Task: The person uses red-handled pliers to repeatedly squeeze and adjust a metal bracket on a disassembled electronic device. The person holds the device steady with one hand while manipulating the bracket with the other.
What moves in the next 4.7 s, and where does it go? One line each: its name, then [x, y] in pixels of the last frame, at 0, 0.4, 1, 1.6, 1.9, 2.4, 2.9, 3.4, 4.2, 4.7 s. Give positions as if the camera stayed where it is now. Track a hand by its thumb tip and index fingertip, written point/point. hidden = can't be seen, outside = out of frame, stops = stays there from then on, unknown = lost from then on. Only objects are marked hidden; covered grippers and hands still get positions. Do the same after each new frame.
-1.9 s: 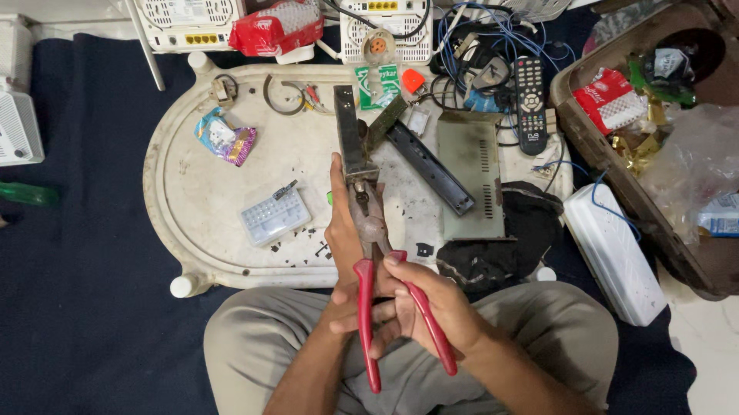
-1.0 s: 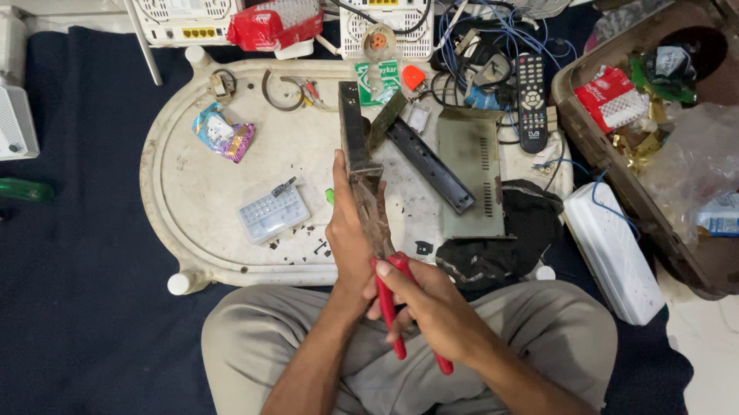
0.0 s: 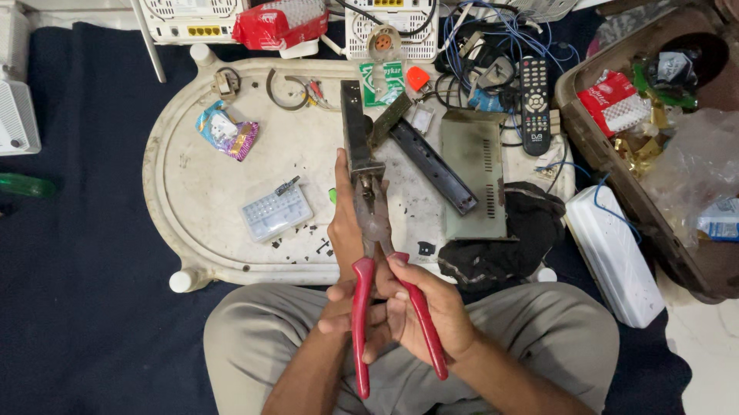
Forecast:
right hand: [402, 258]/[403, 301] [391, 264]/[366, 280] [405, 256]/[393, 291] [403, 259]/[389, 295] [405, 256]/[365, 284] [397, 267]/[380, 286] [408, 249]/[405, 290] [401, 259]/[372, 270] [394, 263]/[373, 277] [401, 256]/[354, 278]

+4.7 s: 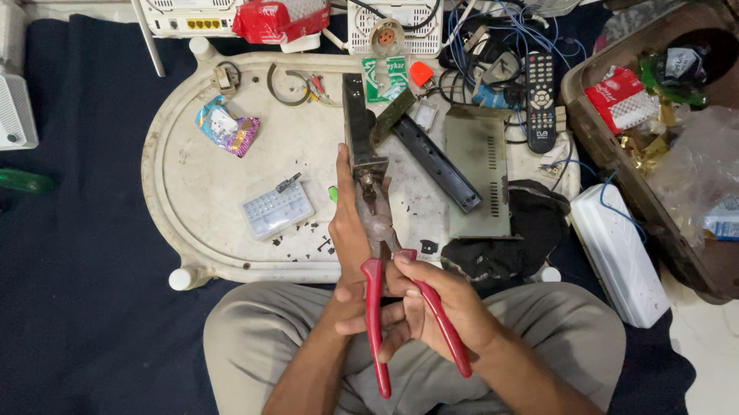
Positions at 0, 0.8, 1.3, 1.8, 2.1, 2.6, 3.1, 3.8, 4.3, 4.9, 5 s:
right hand: [407, 255]/[358, 277] [400, 261]/[379, 281] [414, 250]/[413, 292] [402, 257]/[376, 273] [405, 255]/[405, 293] [411, 245]/[417, 291] [407, 258]/[410, 298] [411, 255]/[372, 282] [407, 258]/[370, 274] [402, 256]/[377, 279] [401, 256]/[379, 278]

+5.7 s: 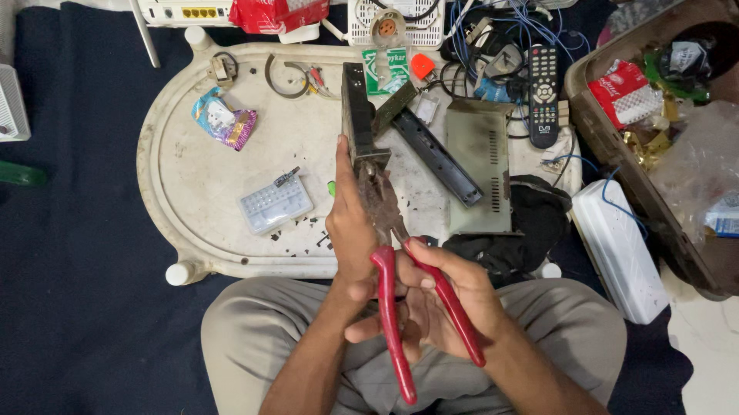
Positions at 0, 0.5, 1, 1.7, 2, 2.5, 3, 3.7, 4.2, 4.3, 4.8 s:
right hand: [420, 238]/[433, 287] [420, 242]/[422, 285] [418, 247]/[418, 288] [407, 254]/[373, 272] [420, 250]/[377, 268] [415, 249]/[376, 277] [411, 250]/[374, 269] [414, 249]/[372, 280] [411, 255]/[372, 270] [414, 251]/[398, 285] [404, 253]/[378, 275]

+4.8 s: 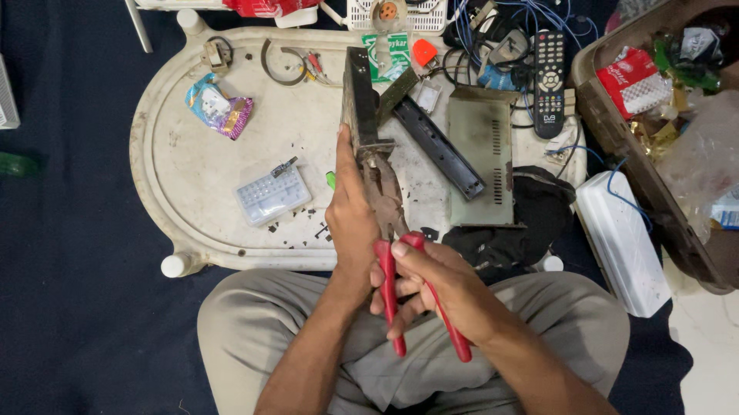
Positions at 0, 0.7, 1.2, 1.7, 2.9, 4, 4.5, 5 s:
right hand: [404, 243]/[377, 266] [409, 241]/[416, 288] [407, 246]/[410, 291] [409, 240]/[363, 267] [415, 239]/[367, 261] [417, 238]/[420, 282] [422, 230]/[431, 279] [406, 246]/[387, 259]

